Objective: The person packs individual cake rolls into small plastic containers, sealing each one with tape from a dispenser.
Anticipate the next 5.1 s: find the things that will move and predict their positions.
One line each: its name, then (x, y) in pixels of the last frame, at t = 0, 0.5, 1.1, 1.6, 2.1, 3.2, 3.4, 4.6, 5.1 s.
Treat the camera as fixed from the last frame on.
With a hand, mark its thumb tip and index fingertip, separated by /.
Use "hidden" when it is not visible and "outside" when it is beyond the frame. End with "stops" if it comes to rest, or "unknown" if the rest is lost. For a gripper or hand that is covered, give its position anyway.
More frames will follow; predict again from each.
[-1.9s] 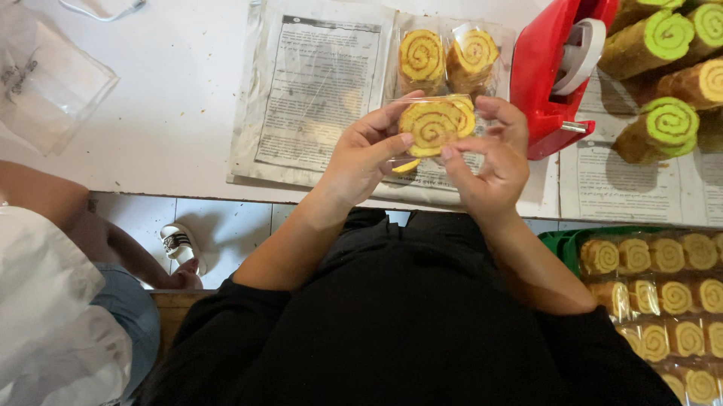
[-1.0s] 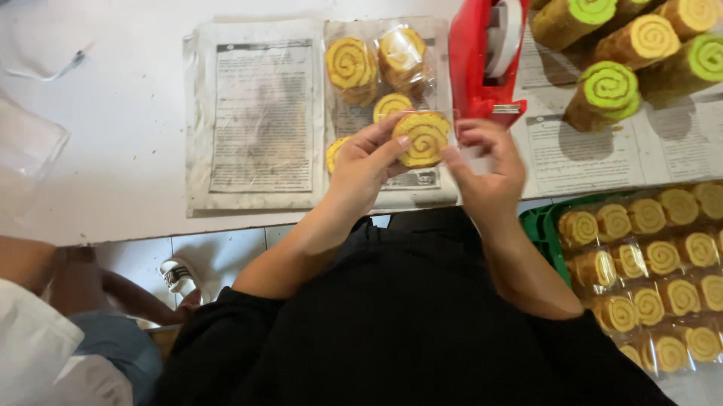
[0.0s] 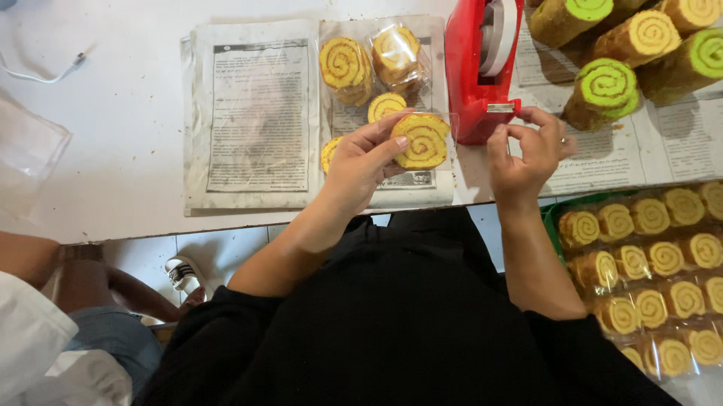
yellow cake roll slice: (420, 141) (422, 145) (410, 153) (388, 163) (392, 36) (398, 41) stops
yellow cake roll slice: (334, 155) (334, 155) (334, 155) (334, 155) (334, 155) (334, 155) (334, 155) (322, 139) (351, 161)
clear plastic wrapper: (426, 140) (424, 145) (412, 151) (387, 162) (392, 38) (398, 42) stops
clear plastic wrapper: hidden hidden hidden hidden hidden (310, 123) (299, 127) (311, 143) (339, 156)
left hand: (407, 140)/(409, 112) (410, 144)/(412, 116) (397, 151)/(403, 121) (376, 160)/(379, 126) (279, 116)/(278, 96) (286, 129)/(269, 103) (278, 130)/(287, 129) (291, 128)/(305, 103) (297, 133)/(343, 125)
right hand: (501, 124)/(503, 135) (426, 155)/(427, 149) (423, 145)/(470, 102) (381, 158)/(384, 135) (401, 29)/(415, 12) (323, 123)/(325, 113) (320, 142)/(321, 121) (314, 168)/(293, 109) (345, 115)/(346, 106)

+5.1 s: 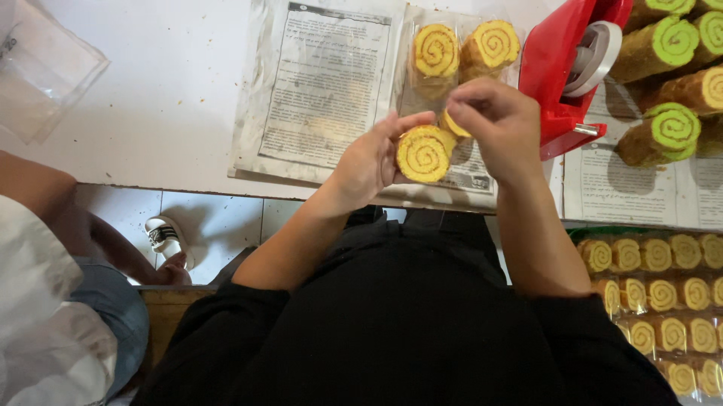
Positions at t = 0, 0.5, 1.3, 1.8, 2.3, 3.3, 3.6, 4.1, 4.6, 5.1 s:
yellow cake roll slice: (424, 155) (425, 144) (493, 158) (516, 166) (512, 170) (499, 163) (496, 164) (485, 164) (473, 167) (475, 96)
clear plastic wrapper: (425, 147) (426, 140) (495, 156) (521, 165) (517, 167) (501, 161) (497, 163) (486, 163) (473, 166) (475, 96)
left hand: (389, 115)/(429, 116) (420, 134)/(429, 110) (494, 160)/(516, 120) (519, 168)/(542, 134) (521, 168)/(541, 136) (503, 164)/(523, 126) (498, 163)/(518, 128) (483, 165)/(503, 128) (464, 169)/(473, 112) (429, 129)/(415, 76)
right hand: (448, 107)/(452, 98) (457, 169)/(440, 165) (513, 160)/(545, 169) (548, 162)/(594, 150) (604, 116)/(596, 126) (592, 153)/(590, 165) (541, 179)/(540, 175) (515, 152)/(523, 138) (503, 156)/(505, 143) (491, 88)/(504, 64)

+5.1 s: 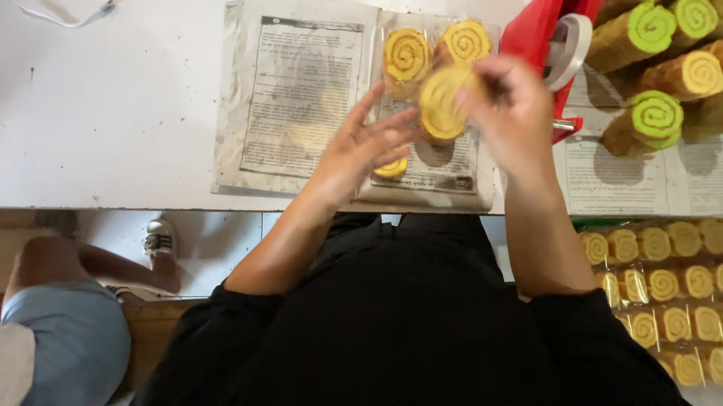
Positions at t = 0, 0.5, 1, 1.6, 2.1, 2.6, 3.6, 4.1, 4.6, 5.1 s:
yellow cake roll slice: (447, 101) (455, 41) stops
yellow cake roll slice: (391, 161) (391, 161) (382, 156) (390, 157) (418, 119) (407, 129) (416, 148) (409, 146) (413, 136) (428, 145)
clear plastic wrapper: (447, 101) (455, 43) stops
clear plastic wrapper: hidden (315, 98) (322, 85) (319, 92) (372, 135) (394, 156) (411, 143) (408, 140) (416, 139) (431, 146)
left hand: (399, 139)/(385, 85) (340, 133)/(314, 108) (327, 122)/(324, 117) (325, 120)/(310, 76) (371, 150)/(365, 95) (382, 155)/(384, 108) (392, 148)/(401, 129) (389, 143)/(394, 127) (393, 146)/(393, 116) (411, 157)/(415, 126)
right hand: (458, 95)/(469, 69) (454, 50)/(460, 43) (369, 163)/(371, 139) (378, 176)/(386, 128) (402, 149)/(419, 84) (397, 162)/(402, 94) (431, 135)/(418, 134) (443, 159)/(421, 150) (418, 175)/(421, 170) (436, 156)/(455, 166)

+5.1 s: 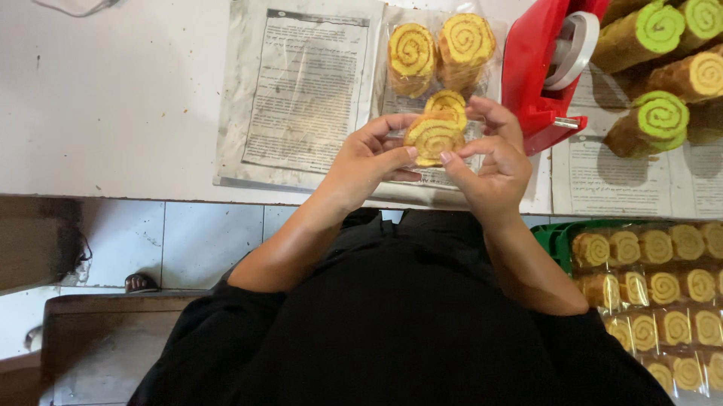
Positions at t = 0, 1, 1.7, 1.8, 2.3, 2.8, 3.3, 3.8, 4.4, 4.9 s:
yellow cake roll slice: (434, 140) (499, 157) (489, 156) (487, 156) (486, 155) (486, 154) (481, 151) (483, 150) (477, 154) (474, 151)
clear plastic wrapper: (437, 140) (513, 156) (500, 156) (498, 156) (494, 155) (494, 155) (489, 152) (489, 151) (479, 152) (478, 149)
left hand: (416, 151)/(420, 120) (489, 155)/(485, 136) (478, 151)/(476, 135) (477, 152)/(474, 136) (477, 149)/(474, 136) (477, 150)/(476, 139) (474, 144)/(467, 132) (472, 146)/(467, 132) (467, 151)/(463, 135) (464, 148)/(461, 138)
right hand: (441, 150)/(460, 160) (554, 151)/(559, 143) (525, 160)/(525, 163) (524, 162)/(525, 166) (530, 160)/(533, 167) (577, 107)/(575, 120) (569, 131)/(570, 142) (499, 148)/(500, 146) (501, 133)/(502, 126) (497, 128)/(515, 108)

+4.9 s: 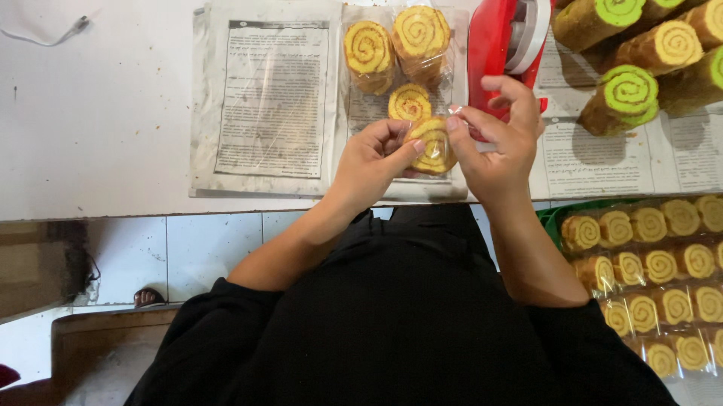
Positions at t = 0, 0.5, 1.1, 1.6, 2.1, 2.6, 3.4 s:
yellow cake roll slice: (432, 145) (415, 157) (427, 16) (417, 15) stops
clear plastic wrapper: (435, 143) (415, 154) (427, 19) (417, 18) stops
clear plastic wrapper: hidden hidden hidden (290, 99) (341, 138) (378, 155) (354, 145)
left hand: (422, 143)/(420, 134) (407, 151)/(405, 134) (352, 128)/(356, 116) (307, 124)/(297, 119) (341, 141)/(339, 119) (370, 137)/(376, 123) (335, 127)/(353, 106)
right hand: (449, 121)/(466, 99) (425, 148)/(428, 133) (438, 24)/(457, 5) (386, 95)/(390, 89) (357, 127)/(354, 115) (386, 144)/(387, 136) (424, 124)/(451, 83)

